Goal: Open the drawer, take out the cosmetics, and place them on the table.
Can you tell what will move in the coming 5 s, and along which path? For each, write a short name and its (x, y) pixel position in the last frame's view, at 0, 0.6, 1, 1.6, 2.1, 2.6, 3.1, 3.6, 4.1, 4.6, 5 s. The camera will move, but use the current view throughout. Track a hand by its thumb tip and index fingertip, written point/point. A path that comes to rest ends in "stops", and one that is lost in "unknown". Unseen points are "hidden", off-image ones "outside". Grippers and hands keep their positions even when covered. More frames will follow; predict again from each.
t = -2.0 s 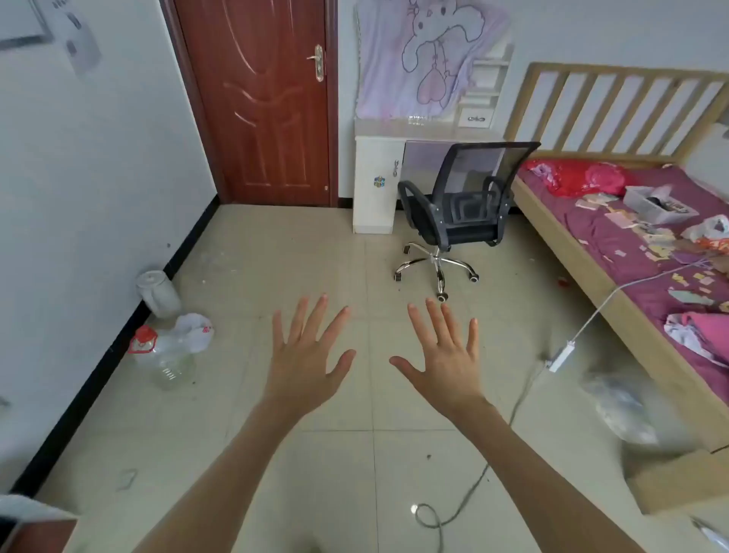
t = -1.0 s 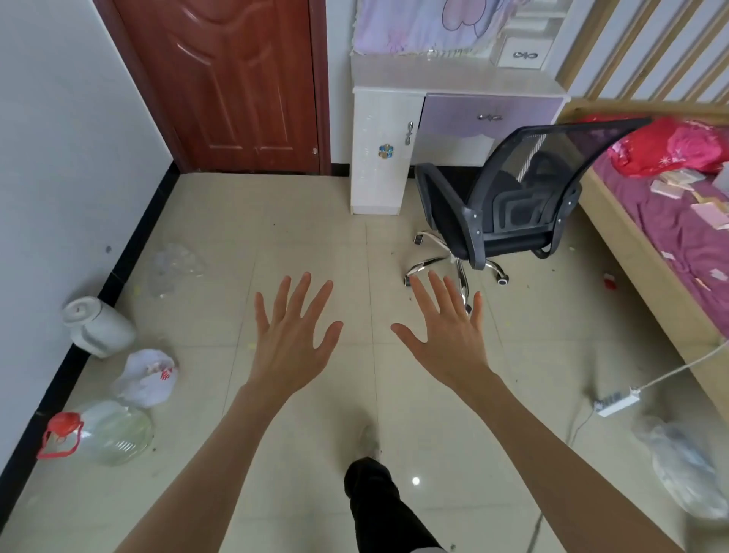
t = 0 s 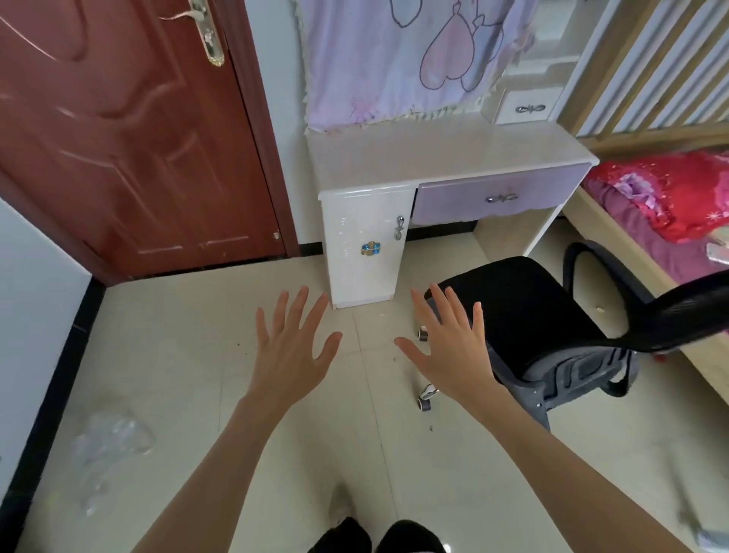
lilac-fronted desk drawer: (500, 196) (500, 196) (500, 196) (500, 196) (500, 189) (505, 187) (504, 194) (503, 203) (499, 214) (499, 211) (499, 205)
left hand: (337, 332)/(323, 292) (388, 200)/(381, 186) (427, 161)/(424, 156) (464, 167)/(469, 164) (464, 168)/(469, 164) (464, 168)/(469, 164) (465, 167)/(469, 163) (465, 167)/(469, 163) (465, 167)/(469, 163) (465, 167)/(470, 163) (462, 170)/(466, 168)
right hand: (396, 332)/(415, 284) (424, 201)/(440, 177) (454, 174)/(467, 162) (492, 187)/(498, 198) (512, 179)/(501, 190) (512, 182)/(501, 193) (523, 196)/(516, 198) (528, 207)/(519, 211) (529, 215)/(517, 226) (530, 209)/(517, 224) (518, 214)/(519, 215)

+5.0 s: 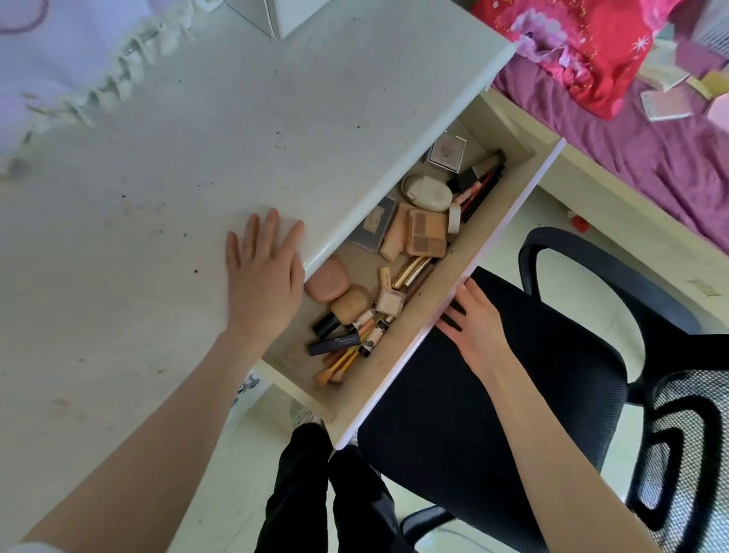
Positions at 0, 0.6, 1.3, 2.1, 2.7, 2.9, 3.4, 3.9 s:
foundation bottle with black cap: (344, 309) (357, 300) (357, 313) (119, 222) (42, 96) (42, 88) (45, 97) (45, 97)
small clear square compact: (390, 302) (386, 303) (392, 286) (227, 210) (159, 147) (155, 149) (90, 239) (39, 273)
left hand: (291, 254)/(294, 226) (354, 323)/(348, 298) (366, 319)/(347, 296) (133, 231)/(106, 197) (68, 120)/(45, 100) (67, 118)/(48, 99) (5, 316)/(12, 301) (0, 352)/outside
right hand: (453, 286)/(448, 271) (388, 287)/(387, 271) (397, 281)/(393, 279) (233, 199)/(228, 184) (163, 140)/(165, 124) (158, 144)/(158, 126) (96, 237)/(80, 212) (33, 285)/(40, 245)

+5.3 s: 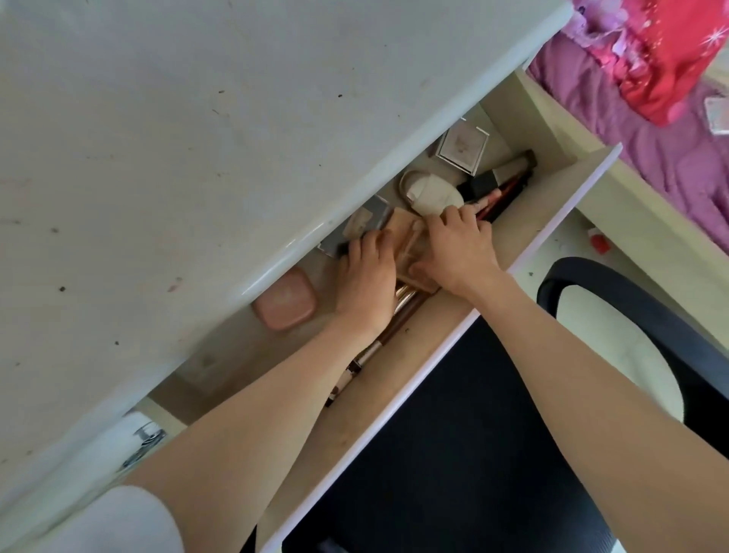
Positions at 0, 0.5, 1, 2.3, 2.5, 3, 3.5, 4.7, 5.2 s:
brown eyeshadow palette: (418, 257) (457, 236) (467, 230) (132, 179) (116, 196) outside outside outside outside
peach cosmetic tube: (398, 225) (409, 232) (418, 254) outside outside outside stops
navy and orange makeup sticks: (266, 392) (266, 392) (266, 392) (266, 392) (266, 392) (266, 392) (266, 392) (305, 391) (297, 398)
left hand: (384, 276)/(387, 228) (403, 251)/(378, 231) (403, 266)/(402, 257) outside outside outside outside (298, 391)/(297, 373) (281, 412)/(283, 392)
right hand: (413, 259)/(429, 216) (476, 221)/(471, 211) (494, 214)/(490, 202) (133, 142)/(123, 143) (108, 161)/(99, 161) outside outside (331, 388)/(325, 344) (330, 375)/(332, 355)

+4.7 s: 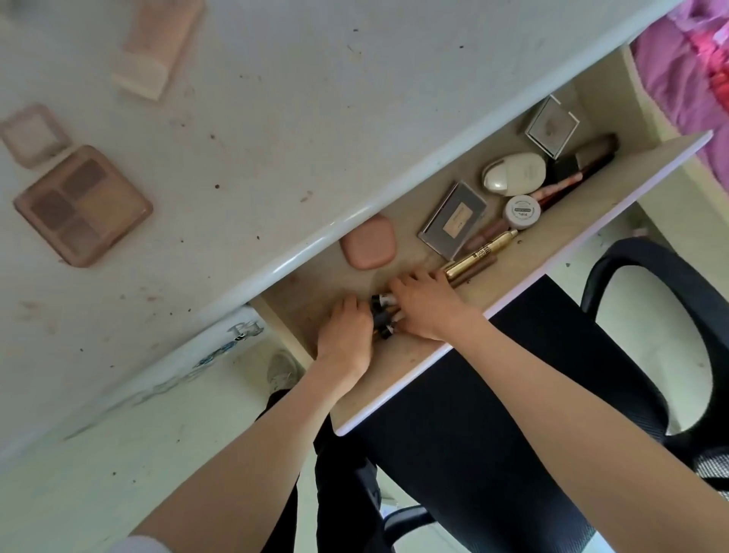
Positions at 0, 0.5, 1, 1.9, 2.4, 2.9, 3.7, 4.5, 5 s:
navy and orange makeup sticks: (375, 318) (371, 322) (354, 288) outside outside outside stops
pair of small black-capped tubes: (386, 310) (398, 312) (400, 280) outside outside outside stops
rounded pink compact: (368, 242) (368, 242) (368, 242) (368, 242) (368, 242) (368, 242) (368, 242) (379, 257) (394, 315)
dark grey rectangular compact: (453, 220) (453, 220) (453, 220) (453, 220) (453, 220) (453, 220) (453, 220) (452, 209) (469, 233)
left hand: (365, 319)/(363, 305) (352, 332)/(353, 317) (360, 302)/(353, 307) outside outside outside (384, 307)/(391, 271) (371, 303)/(388, 261) (403, 340)/(393, 274)
right hand: (393, 321)/(390, 284) (396, 310)/(395, 294) (405, 283)/(407, 278) outside outside outside (433, 276)/(433, 239) (421, 229)/(467, 197) (438, 252)/(500, 210)

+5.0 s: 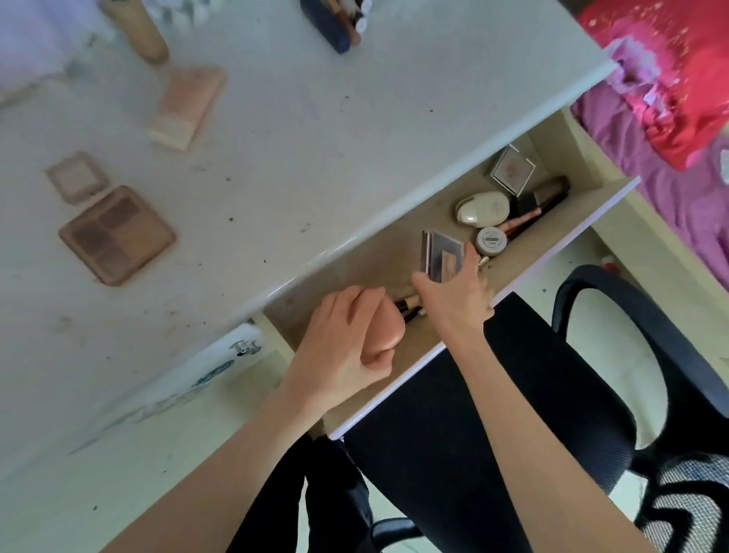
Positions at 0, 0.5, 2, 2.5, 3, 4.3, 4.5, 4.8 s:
rounded pink compact: (379, 325) (145, 323) outside stops
dark grey rectangular compact: (443, 258) (241, 245) (24, 272) stops
bunch of yellow and black makeup brushes: (375, 339) (375, 339) (375, 339) (386, 329) (392, 335) (356, 332) (357, 328) (326, 298)
gold and brown makeup pens: (460, 275) (460, 275) (460, 275) (459, 276) (454, 282) (418, 284) (435, 276) (413, 259)
left hand: (387, 349)/(378, 292) (174, 344)/(121, 295) (155, 339)/(160, 289) (371, 339)/(378, 320) (380, 336)/(379, 335) (371, 322)/(374, 324) (372, 310)/(380, 310) (330, 270)/(344, 268)
right hand: (417, 274)/(468, 239) (222, 285)/(238, 214) (213, 302)/(228, 252) (448, 301)/(435, 285) (436, 293)/(421, 289) (401, 286)/(409, 294) (407, 251)/(405, 265) (391, 201)/(382, 213)

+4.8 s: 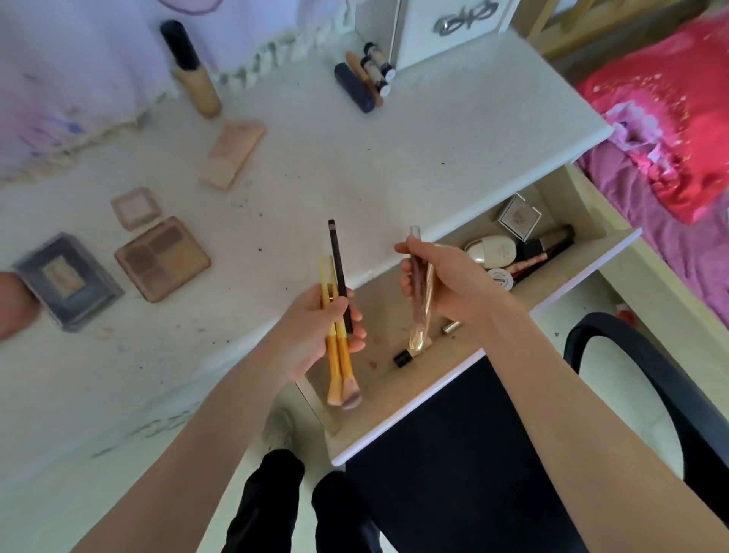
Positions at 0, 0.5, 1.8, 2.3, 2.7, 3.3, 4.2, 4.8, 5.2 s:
bunch of yellow and black makeup brushes: (338, 325) (281, 199) (323, 130) (337, 121) stops
gold and brown makeup pens: (420, 294) (351, 211) (340, 121) (356, 108) stops
beige concealer tube with black cap: (408, 355) (408, 355) (408, 355) (408, 355) (408, 355) (419, 346) (407, 356) (395, 351) (392, 345)
pink lip gloss and slim makeup pencils: (452, 326) (452, 326) (452, 326) (452, 326) (452, 326) (457, 315) (443, 326) (437, 328) (425, 314)
left hand: (344, 299)/(357, 299) (285, 182)/(287, 179) (306, 118)/(320, 103) (323, 132)/(326, 98) (343, 209)/(344, 176) (413, 348)/(413, 330) (406, 353)/(406, 357) (392, 348)/(395, 353) (395, 351)/(398, 348)
right hand: (402, 241)/(393, 251) (334, 169)/(331, 174) (342, 139)/(348, 123) (372, 124)/(370, 112) (390, 190)/(403, 166) (476, 302)/(466, 301) (463, 327)/(456, 326) (451, 329)/(454, 329) (419, 324)/(421, 326)

